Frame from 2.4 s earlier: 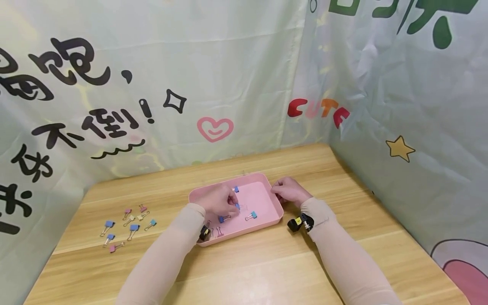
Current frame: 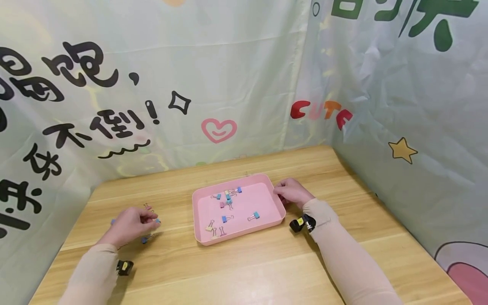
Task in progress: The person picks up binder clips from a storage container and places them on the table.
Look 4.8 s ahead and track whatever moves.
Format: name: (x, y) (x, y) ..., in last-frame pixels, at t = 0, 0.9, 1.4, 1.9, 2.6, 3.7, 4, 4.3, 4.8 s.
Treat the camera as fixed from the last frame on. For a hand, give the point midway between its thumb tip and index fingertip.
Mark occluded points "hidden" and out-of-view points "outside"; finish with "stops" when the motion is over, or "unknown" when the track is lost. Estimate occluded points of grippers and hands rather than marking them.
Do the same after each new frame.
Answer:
teal binder clip: (256, 215) (256, 215) (256, 215) (258, 214) (257, 211) (184, 198) (167, 204) (161, 210) (158, 212)
left hand: (160, 222) (231, 206) (249, 203) (261, 215) (260, 214) (187, 201) (168, 208) (162, 214) (160, 214)

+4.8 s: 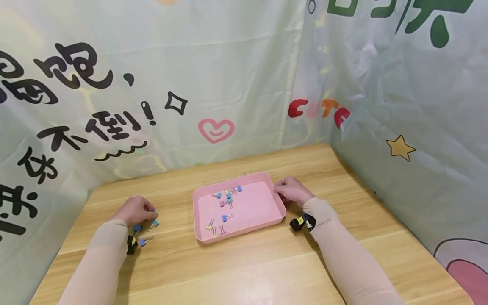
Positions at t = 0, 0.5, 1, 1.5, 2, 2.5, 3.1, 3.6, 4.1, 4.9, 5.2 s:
blue binder clip: (224, 218) (224, 218) (224, 218) (224, 218) (224, 218) (226, 218) (229, 215) (202, 206) (172, 224) (119, 256) (118, 258)
left hand: (158, 216) (173, 205) (203, 206) (222, 208) (232, 214) (230, 222) (232, 218) (203, 211) (152, 231) (123, 261) (121, 263)

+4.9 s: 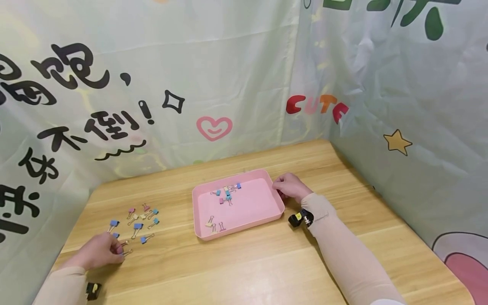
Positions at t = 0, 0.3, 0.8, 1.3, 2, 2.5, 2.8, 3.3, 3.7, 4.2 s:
left hand: (124, 259) (122, 261) (152, 221) (189, 204) (197, 207) stops
right hand: (278, 190) (278, 189) (278, 189) (277, 189) (278, 189) (278, 190) (278, 191) (278, 193) (279, 189) (267, 173)

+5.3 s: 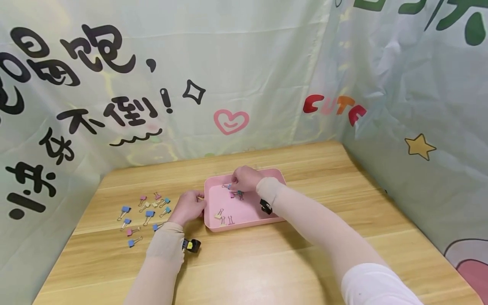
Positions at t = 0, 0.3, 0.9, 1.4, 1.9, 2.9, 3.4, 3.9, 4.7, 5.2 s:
teal binder clip: (230, 187) (230, 187) (229, 187) (233, 181) (263, 164) (305, 176) stops
right hand: (235, 187) (234, 190) (235, 192) (237, 182) (266, 167) (309, 179) (311, 180) (305, 170) (267, 169) (244, 184)

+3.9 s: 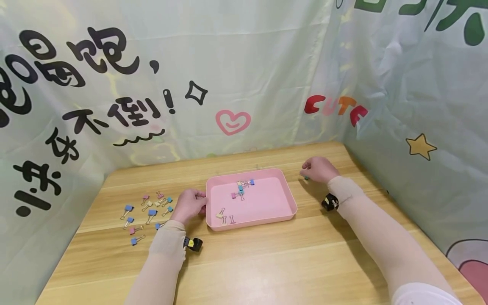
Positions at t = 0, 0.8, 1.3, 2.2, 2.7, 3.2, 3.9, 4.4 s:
pink binder clip: (234, 196) (234, 196) (234, 196) (234, 197) (235, 196) (237, 191) (257, 173) (280, 165)
right hand: (306, 170) (268, 169) (245, 184) (239, 199) (239, 198) (240, 193) (259, 175) (284, 167)

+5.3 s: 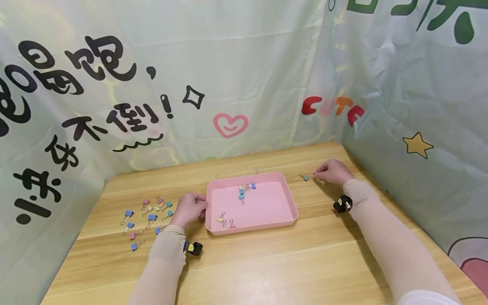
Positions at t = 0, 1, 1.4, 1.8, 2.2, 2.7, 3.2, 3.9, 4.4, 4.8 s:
teal binder clip: (242, 197) (242, 197) (242, 197) (242, 197) (242, 197) (242, 197) (239, 198) (234, 203) (236, 200) (244, 187)
right hand: (320, 175) (321, 178) (309, 173) (290, 171) (268, 175) (251, 192) (245, 201) (237, 205) (239, 203) (248, 190)

